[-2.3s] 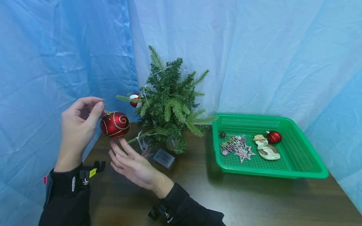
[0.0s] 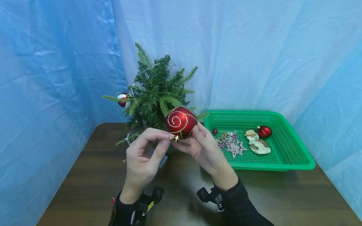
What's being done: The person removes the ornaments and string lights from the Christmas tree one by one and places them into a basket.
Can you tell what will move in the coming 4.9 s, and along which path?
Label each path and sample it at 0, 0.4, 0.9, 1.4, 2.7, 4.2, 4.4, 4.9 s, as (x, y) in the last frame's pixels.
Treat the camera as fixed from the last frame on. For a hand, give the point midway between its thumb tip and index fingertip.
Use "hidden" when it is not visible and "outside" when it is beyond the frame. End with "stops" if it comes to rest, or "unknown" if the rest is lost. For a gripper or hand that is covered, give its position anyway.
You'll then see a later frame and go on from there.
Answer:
large red bauble with gold swirls: (181, 122) (192, 120) (207, 118) (226, 101) (240, 128) (242, 132) stops
left hand: (166, 138) (183, 145) (199, 146) (213, 151) (217, 162) (216, 162) (216, 162) (214, 159)
right hand: (184, 121) (197, 119) (214, 114) (231, 96) (237, 124) (235, 120) (231, 116) (223, 115)

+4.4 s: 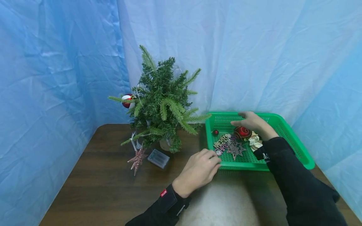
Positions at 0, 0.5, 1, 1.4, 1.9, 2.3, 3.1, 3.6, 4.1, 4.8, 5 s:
pink glitter star ornament: (137, 159) (137, 159) (137, 159) (137, 159) (137, 159) (137, 159) (138, 161) (138, 164) (134, 166) (139, 167) (139, 164)
left hand: (219, 162) (217, 159) (198, 162) (143, 141) (125, 133) (128, 133) (132, 138) (132, 140) (133, 142) stops
right hand: (232, 118) (225, 116) (209, 130) (192, 145) (152, 165) (143, 162) (143, 155) (140, 159) (139, 165) stops

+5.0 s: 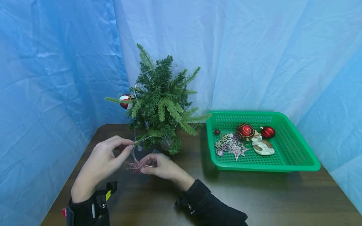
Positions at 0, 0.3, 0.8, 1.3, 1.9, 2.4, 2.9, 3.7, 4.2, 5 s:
pink glitter star ornament: (137, 166) (137, 168) (138, 165) (136, 163) (134, 164) (134, 164) (140, 162) (145, 166) (169, 153) (226, 131)
left hand: (132, 146) (134, 146) (132, 142) (125, 138) (121, 137) (118, 137) (114, 138) (116, 146) (129, 141) (204, 146)
right hand: (139, 166) (139, 167) (141, 167) (140, 166) (139, 166) (139, 166) (145, 162) (149, 164) (173, 152) (226, 131)

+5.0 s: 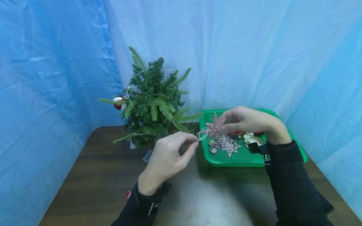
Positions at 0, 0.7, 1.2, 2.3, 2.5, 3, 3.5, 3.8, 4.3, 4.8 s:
pink glitter star ornament: (215, 127) (231, 134) (236, 140) (243, 147) (244, 147) (245, 148) (246, 151) stops
left hand: (195, 143) (216, 155) (217, 158) (215, 161) stops
right hand: (217, 128) (233, 131) (238, 137) (244, 143) (245, 144) (246, 146) (247, 147) (247, 146) (247, 144) (252, 144)

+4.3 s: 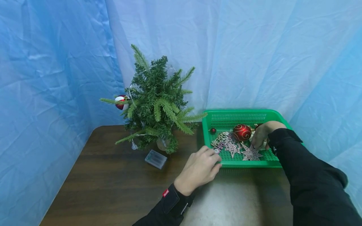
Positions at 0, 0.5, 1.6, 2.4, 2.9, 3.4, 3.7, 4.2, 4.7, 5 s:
right hand: (250, 145) (255, 145) (242, 135) (212, 132) (177, 153) (148, 171) (147, 172) (136, 168) stops

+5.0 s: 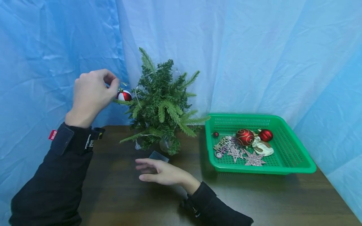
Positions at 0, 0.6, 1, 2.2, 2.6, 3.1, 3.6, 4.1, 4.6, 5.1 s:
red and white bauble: (124, 97) (107, 113) (117, 135) (136, 161) (136, 164) (138, 165) (149, 165) (174, 151) (209, 137) (222, 140)
left hand: (116, 81) (96, 96) (107, 119) (128, 143) (127, 149) (126, 155) (135, 152) (161, 149) (193, 139) (219, 157)
right hand: (137, 167) (137, 164) (136, 161) (137, 158) (136, 162) (138, 163) (149, 163) (172, 150) (206, 136) (218, 142)

